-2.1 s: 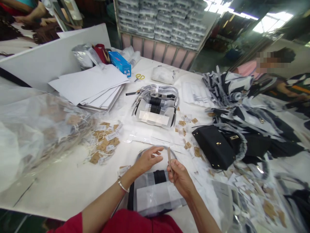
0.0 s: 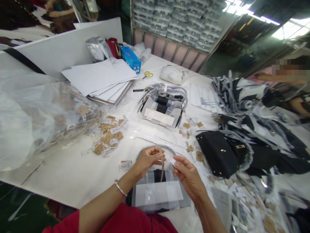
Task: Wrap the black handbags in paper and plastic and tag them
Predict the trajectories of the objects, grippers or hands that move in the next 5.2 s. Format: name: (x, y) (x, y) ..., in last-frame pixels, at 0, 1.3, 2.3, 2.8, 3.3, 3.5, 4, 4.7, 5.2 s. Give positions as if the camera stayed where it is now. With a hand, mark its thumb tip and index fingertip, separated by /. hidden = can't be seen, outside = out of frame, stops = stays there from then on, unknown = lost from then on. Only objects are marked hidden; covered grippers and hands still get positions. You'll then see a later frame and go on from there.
coiled plastic-wrapped strap: hidden (148, 158) (150, 155) (151, 154) (151, 156) (152, 156) (151, 152) (155, 152) (153, 155)
white paper strip: (172, 162) (151, 160) (150, 156) (150, 157) (152, 159) (153, 160) (153, 155) (153, 150) (154, 149)
brown paper strip: (162, 167) (192, 168) stops
left hand: (164, 155)/(163, 153) (146, 154)/(148, 149) (147, 149)/(149, 149) (149, 147)/(150, 148) (149, 147)/(153, 149) (152, 150)/(155, 148) (152, 145)/(152, 152) (152, 141)/(153, 145) (154, 144)/(154, 148)
right hand: (176, 164)/(175, 159) (154, 165)/(155, 169) (150, 151)/(150, 153) (150, 153)/(150, 153) (153, 152)/(152, 154) (154, 150)/(153, 154) (154, 149)/(156, 154) (152, 160)/(157, 150) (157, 150)/(153, 151)

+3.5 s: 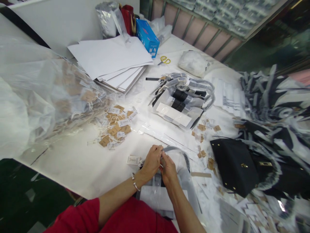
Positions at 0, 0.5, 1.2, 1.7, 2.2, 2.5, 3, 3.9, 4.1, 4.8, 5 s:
coiled plastic-wrapped strap: (161, 157) (160, 153) (163, 152) (161, 157) (160, 158) (160, 161) (159, 163) (162, 163) stops
white paper strip: (161, 162) (162, 156) (163, 151) (164, 149) (165, 151) (164, 157) (164, 159) (165, 160) (164, 158) stops
left hand: (161, 151)/(165, 149) (162, 145)/(160, 152) (162, 140)/(162, 144) (163, 143)/(163, 148) (163, 146)/(164, 150) (166, 151)/(166, 151) (163, 160)/(163, 155) (162, 163)/(163, 160) (163, 159)/(163, 158) stops
right hand: (164, 152)/(162, 155) (164, 151)/(165, 155) (161, 163)/(167, 151) (168, 152)/(163, 152) (165, 150)/(168, 150) (165, 153)/(166, 153) (168, 154)/(165, 155) (167, 157)/(169, 154) (165, 160)/(167, 154) (165, 159)/(165, 155) (165, 160)/(164, 156)

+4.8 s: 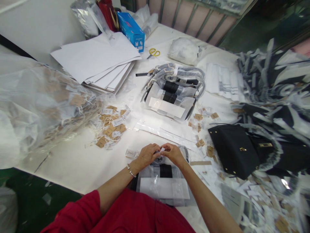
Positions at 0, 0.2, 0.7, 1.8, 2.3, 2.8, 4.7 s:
coiled plastic-wrapped strap: (159, 158) (159, 158) (157, 161) (157, 177) (158, 174) hidden (155, 157)
white paper strip: (162, 151) (162, 150) (158, 153) (160, 172) (159, 170) hidden (154, 151)
left hand: (161, 154)/(160, 153) (160, 154)/(160, 154) (161, 155)/(158, 150) (157, 173)/(159, 168) (161, 178)/(158, 171) (152, 171)/(152, 166) (153, 156)/(155, 151)
right hand: (161, 153)/(161, 149) (161, 154)/(161, 149) (161, 154)/(161, 154) (163, 165)/(159, 167) (165, 171)/(163, 170) (156, 165)/(153, 168) unknown

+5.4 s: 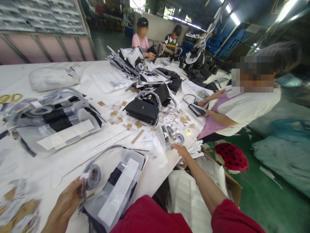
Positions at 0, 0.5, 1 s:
right hand: (172, 145)/(172, 146) (174, 149)/(174, 150) (170, 157)/(173, 160)

